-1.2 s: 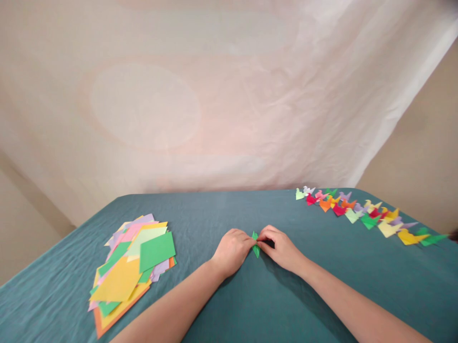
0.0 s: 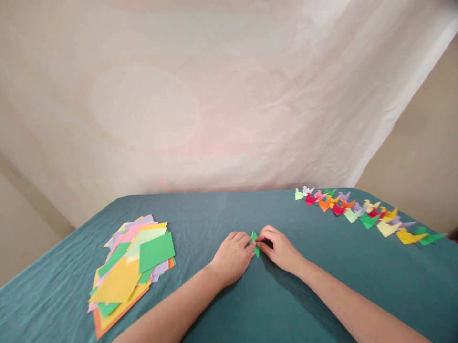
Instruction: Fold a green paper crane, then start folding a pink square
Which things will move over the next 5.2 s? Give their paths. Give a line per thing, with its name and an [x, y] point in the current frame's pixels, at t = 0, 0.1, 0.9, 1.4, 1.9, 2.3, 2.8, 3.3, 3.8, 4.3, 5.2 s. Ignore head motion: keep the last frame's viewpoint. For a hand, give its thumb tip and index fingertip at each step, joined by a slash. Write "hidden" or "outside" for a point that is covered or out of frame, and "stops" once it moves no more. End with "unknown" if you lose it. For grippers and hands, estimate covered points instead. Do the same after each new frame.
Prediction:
right hand: [259, 242]/[258, 246] [259, 242]/[258, 246] [268, 249]/[255, 250] [268, 250]/[256, 251] [266, 248]/[257, 252] [268, 249]/[256, 251] [270, 250]/[253, 240] [266, 248]/[252, 240] [266, 248]/[254, 240] [266, 249]/[253, 239] [271, 254]/[256, 247]

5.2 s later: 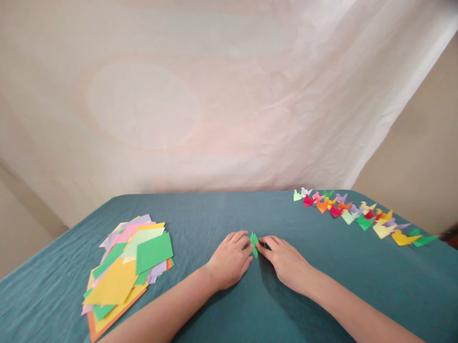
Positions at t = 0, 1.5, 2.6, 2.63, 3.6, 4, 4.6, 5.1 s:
left hand: [254, 259]/[255, 251] [254, 254]/[257, 239] [252, 253]/[258, 243] [252, 253]/[258, 245] [249, 250]/[253, 243] [252, 252]/[254, 234] [253, 252]/[254, 250] [252, 254]/[256, 247]
right hand: [270, 255]/[255, 248] [266, 252]/[256, 246] [259, 245]/[262, 244] [259, 245]/[261, 244] [261, 245]/[261, 248] [264, 248]/[261, 245] [262, 252]/[257, 252] [263, 250]/[263, 256]

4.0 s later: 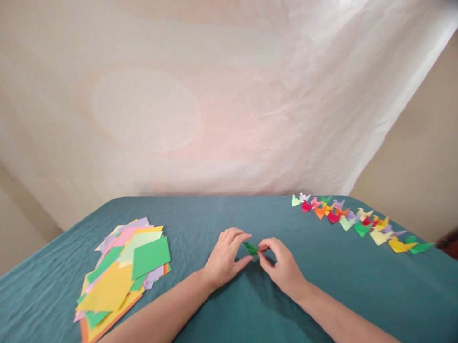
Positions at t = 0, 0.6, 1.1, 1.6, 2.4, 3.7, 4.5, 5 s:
left hand: [251, 257]/[253, 239] [252, 257]/[253, 255] [251, 259]/[255, 252] [250, 260]/[252, 259] [251, 257]/[251, 259] [251, 254]/[248, 249] [251, 262]/[259, 258] [252, 267]/[258, 259]
right hand: [263, 253]/[260, 250] [260, 258]/[256, 258] [262, 256]/[262, 261] [260, 259]/[261, 263] [258, 255]/[258, 261] [258, 254]/[259, 257] [258, 254]/[259, 256] [268, 259]/[253, 258]

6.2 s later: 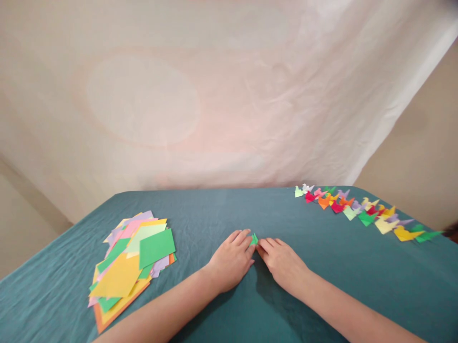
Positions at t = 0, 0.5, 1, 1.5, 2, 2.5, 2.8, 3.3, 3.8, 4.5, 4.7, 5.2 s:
left hand: [257, 261]/[257, 247] [256, 263]/[258, 248] [255, 262]/[255, 250] [256, 261]/[256, 250] [257, 265]/[256, 254] [261, 267]/[260, 250] [259, 262]/[261, 250] [255, 262]/[261, 252] [255, 263]/[257, 254] [254, 257]/[255, 257] [248, 244]/[251, 240] [251, 247]/[252, 245]
right hand: [266, 255]/[258, 253] [269, 255]/[255, 251] [268, 254]/[257, 251] [267, 254]/[257, 252] [270, 256]/[258, 254] [274, 255]/[259, 253] [273, 255]/[257, 254] [269, 249]/[253, 244] [267, 250]/[253, 244] [268, 253]/[255, 254] [270, 247]/[255, 245] [263, 241]/[260, 244]

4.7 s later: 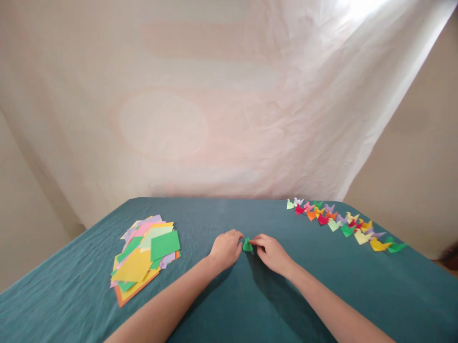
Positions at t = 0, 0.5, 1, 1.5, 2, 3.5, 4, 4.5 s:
left hand: [242, 244]/[244, 242] [244, 247]/[245, 246] [245, 250]/[247, 251] [244, 252]/[250, 246] [245, 255]/[250, 250] [252, 257]/[250, 250] [252, 255]/[254, 250] [252, 251]/[253, 254]
right hand: [260, 248]/[248, 246] [254, 242]/[252, 246] [251, 251]/[253, 252] [251, 252]/[251, 255] [251, 252]/[251, 254] [260, 238]/[256, 242] [254, 248]/[251, 248] [253, 246]/[252, 249]

